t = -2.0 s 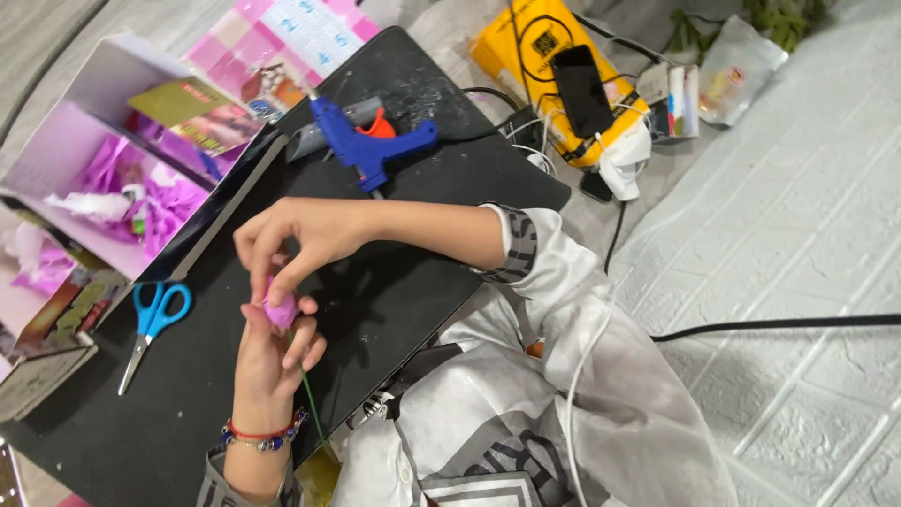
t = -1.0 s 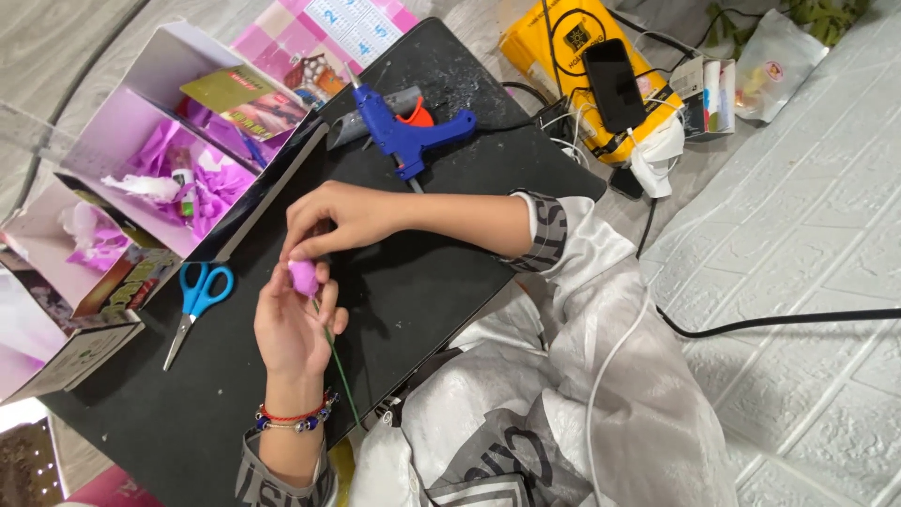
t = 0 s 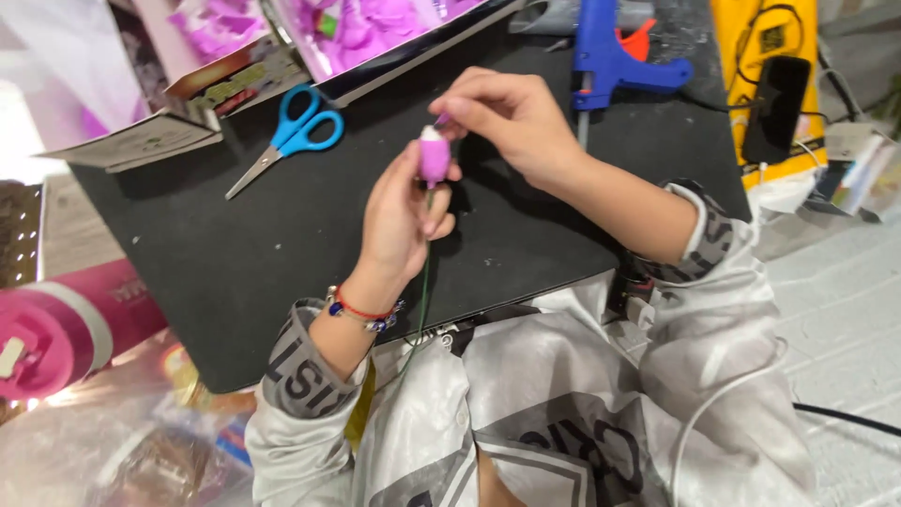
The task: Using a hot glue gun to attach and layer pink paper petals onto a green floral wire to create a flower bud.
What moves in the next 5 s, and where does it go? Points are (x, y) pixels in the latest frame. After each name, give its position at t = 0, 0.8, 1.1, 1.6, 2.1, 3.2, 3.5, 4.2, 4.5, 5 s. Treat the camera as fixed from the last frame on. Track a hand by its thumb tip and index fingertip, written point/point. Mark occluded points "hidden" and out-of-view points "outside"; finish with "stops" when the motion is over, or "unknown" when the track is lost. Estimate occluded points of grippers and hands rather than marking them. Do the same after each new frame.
pink paper flower bud on green wire: (434, 159) (438, 165) (445, 169) (450, 170) (449, 187) (419, 162) (416, 169) (426, 152) (401, 141) (403, 122)
small pink paper petal: (442, 120) (451, 139) (454, 143) (460, 155) (459, 167) (456, 116) (454, 112) (446, 116) (435, 115) (422, 150)
left hand: (406, 146)/(442, 149) (459, 179)/(428, 145) (470, 187)/(435, 151) (468, 186)/(441, 154) (443, 172)/(439, 173) (382, 131)/(430, 139) (366, 130)/(432, 150) (414, 146)/(432, 130) (392, 128)/(414, 115) (387, 116)/(408, 87)
right hand: (454, 109)/(436, 113) (463, 149)/(449, 109) (465, 153)/(457, 112) (470, 158)/(459, 119) (470, 165)/(459, 144) (469, 114)/(469, 99) (468, 110)/(466, 93) (459, 125)/(461, 110) (448, 112)/(446, 100) (432, 151)/(414, 126)

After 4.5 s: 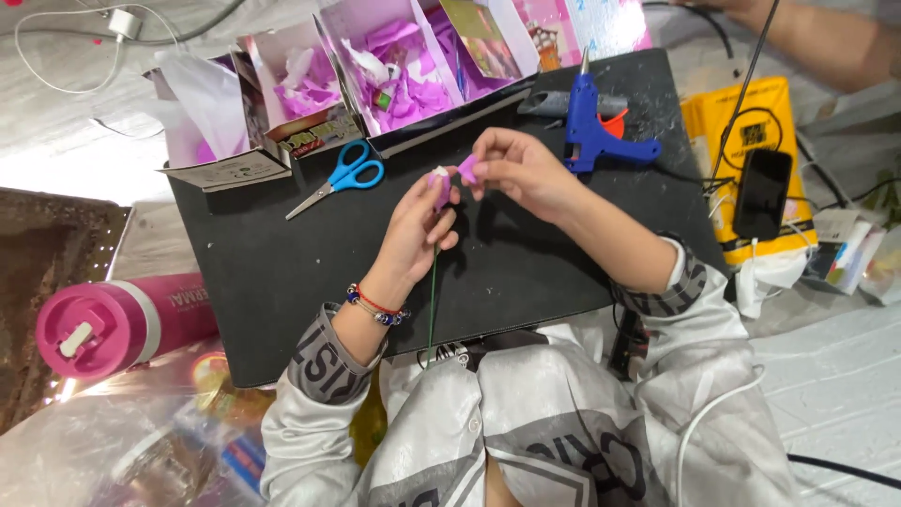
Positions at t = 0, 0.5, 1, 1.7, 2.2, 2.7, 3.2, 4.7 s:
pink paper flower bud on green wire: (439, 187) (442, 173) (415, 157) (444, 179) (442, 180) (443, 183) (441, 186) (432, 181)
small pink paper petal: (467, 169) (455, 195) (464, 183) (469, 164) (472, 165) hidden hidden hidden
left hand: (434, 177)/(451, 169) (431, 168)/(448, 148) (412, 155)/(423, 133) (429, 168)/(454, 155) (457, 182)/(458, 157) (458, 181)/(458, 148) (465, 190)/(454, 155) (458, 183)/(447, 147)
right hand: (477, 167)/(477, 159) (463, 195)/(451, 177) (471, 182)/(466, 170) (476, 166)/(475, 150) (478, 170)/(478, 151) (463, 185)/(462, 163) (464, 189)/(463, 174) (459, 176)/(462, 193)

